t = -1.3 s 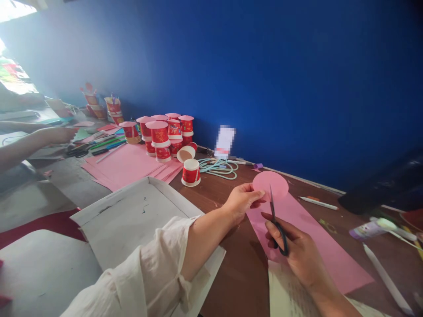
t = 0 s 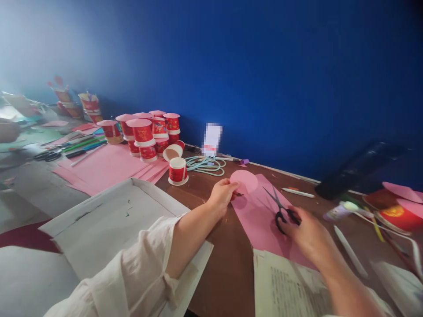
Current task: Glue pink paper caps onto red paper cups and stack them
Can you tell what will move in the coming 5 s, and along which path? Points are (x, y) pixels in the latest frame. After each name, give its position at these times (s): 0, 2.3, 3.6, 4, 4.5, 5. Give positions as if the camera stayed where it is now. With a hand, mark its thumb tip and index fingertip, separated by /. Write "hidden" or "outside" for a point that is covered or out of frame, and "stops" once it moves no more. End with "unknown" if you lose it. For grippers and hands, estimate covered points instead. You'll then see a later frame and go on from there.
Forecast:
pink paper circle cap: (245, 182) hidden hidden hidden hidden (247, 202)
black-handled scissors: (282, 210) (264, 197) stops
purple and white glue stick: (338, 212) (302, 200) hidden (278, 208) (276, 204) (266, 206)
left hand: (240, 183)/(237, 185) (241, 208)/(243, 210) (238, 214)/(241, 217) (237, 214)/(241, 215) (242, 215)/(241, 217) (242, 202)/(240, 207)
right hand: (276, 217)/(284, 208) (299, 201)/(294, 196) unknown

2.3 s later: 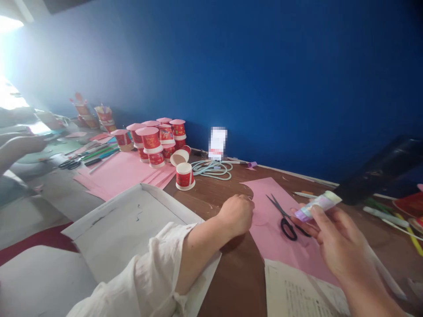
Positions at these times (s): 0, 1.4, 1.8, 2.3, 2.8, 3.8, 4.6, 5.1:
purple and white glue stick: (317, 206) hidden (290, 215) (287, 211) (277, 212) (272, 214) (260, 207) (258, 212)

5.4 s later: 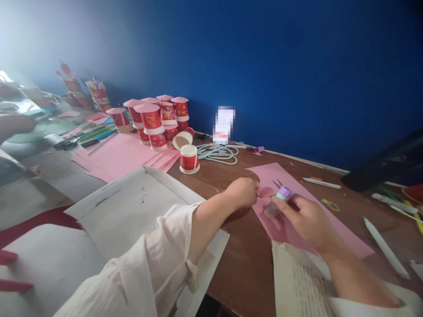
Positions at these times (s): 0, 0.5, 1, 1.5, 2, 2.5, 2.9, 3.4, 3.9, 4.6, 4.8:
purple and white glue stick: (278, 200) (275, 198) (278, 200) (269, 198) (283, 198) (287, 199) (273, 199) (271, 197) (352, 194) (391, 209) (384, 209)
right hand: (275, 197)/(274, 200) (268, 199)/(267, 194) (271, 199)/(273, 200) (261, 200)/(262, 194) (275, 198)/(276, 196) (278, 199)/(278, 201) (265, 200)/(269, 201) (262, 199)/(263, 195) (360, 200)/(351, 195) (370, 213)/(381, 205) (367, 212)/(380, 205)

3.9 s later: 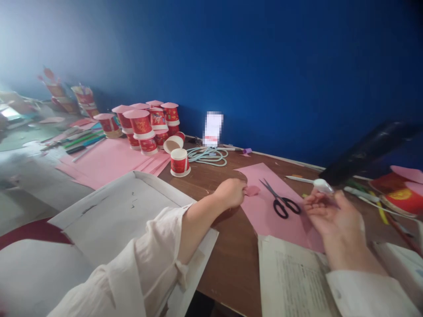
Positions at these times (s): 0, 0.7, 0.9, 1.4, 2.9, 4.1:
pink paper circle cap: (251, 190) (251, 190) (252, 190) (258, 184) (272, 185) (268, 184)
purple and white glue stick: (323, 187) (352, 197) (347, 198) (342, 201) stops
left hand: (244, 190)/(243, 196) (244, 190)/(244, 195) (244, 190)/(244, 195) (256, 185)/(256, 187) (261, 185)/(256, 185) (270, 192)/(259, 187)
right hand: (331, 192)/(323, 188) (339, 203)/(347, 195) (337, 203)/(345, 195) (276, 184)/(267, 192) (271, 188)/(274, 195) (266, 188)/(268, 188)

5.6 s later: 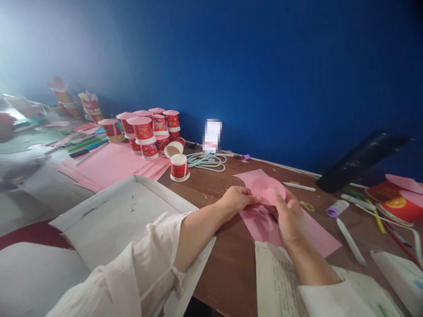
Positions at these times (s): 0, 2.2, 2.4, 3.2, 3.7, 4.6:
pink paper circle cap: (268, 191) (262, 201) (261, 197) stops

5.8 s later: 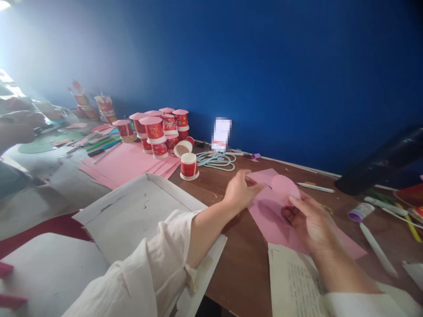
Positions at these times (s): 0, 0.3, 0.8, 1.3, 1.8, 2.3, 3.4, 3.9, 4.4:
pink paper circle cap: (285, 189) (286, 192) (294, 190) (293, 192) (286, 190) (305, 188) (291, 197) stops
red paper cup: (189, 166) (189, 166) (189, 166) (266, 188) (272, 201) (274, 204) (273, 202) (272, 208) (269, 205)
left hand: (265, 184)/(254, 171) (218, 152)/(196, 128) (199, 167)/(178, 155) (280, 212)/(267, 168) (288, 225)/(276, 184) (279, 217)/(282, 188) (274, 213)/(281, 190) (281, 223)/(279, 191) (282, 222)/(274, 189)
right hand: (288, 195)/(289, 189) (288, 195)/(292, 190) (296, 197)/(300, 192) (296, 195)/(298, 192) (288, 195)/(288, 187) (312, 194)/(313, 197) (299, 195)/(299, 196) (297, 195)/(295, 194) (297, 195)/(292, 193)

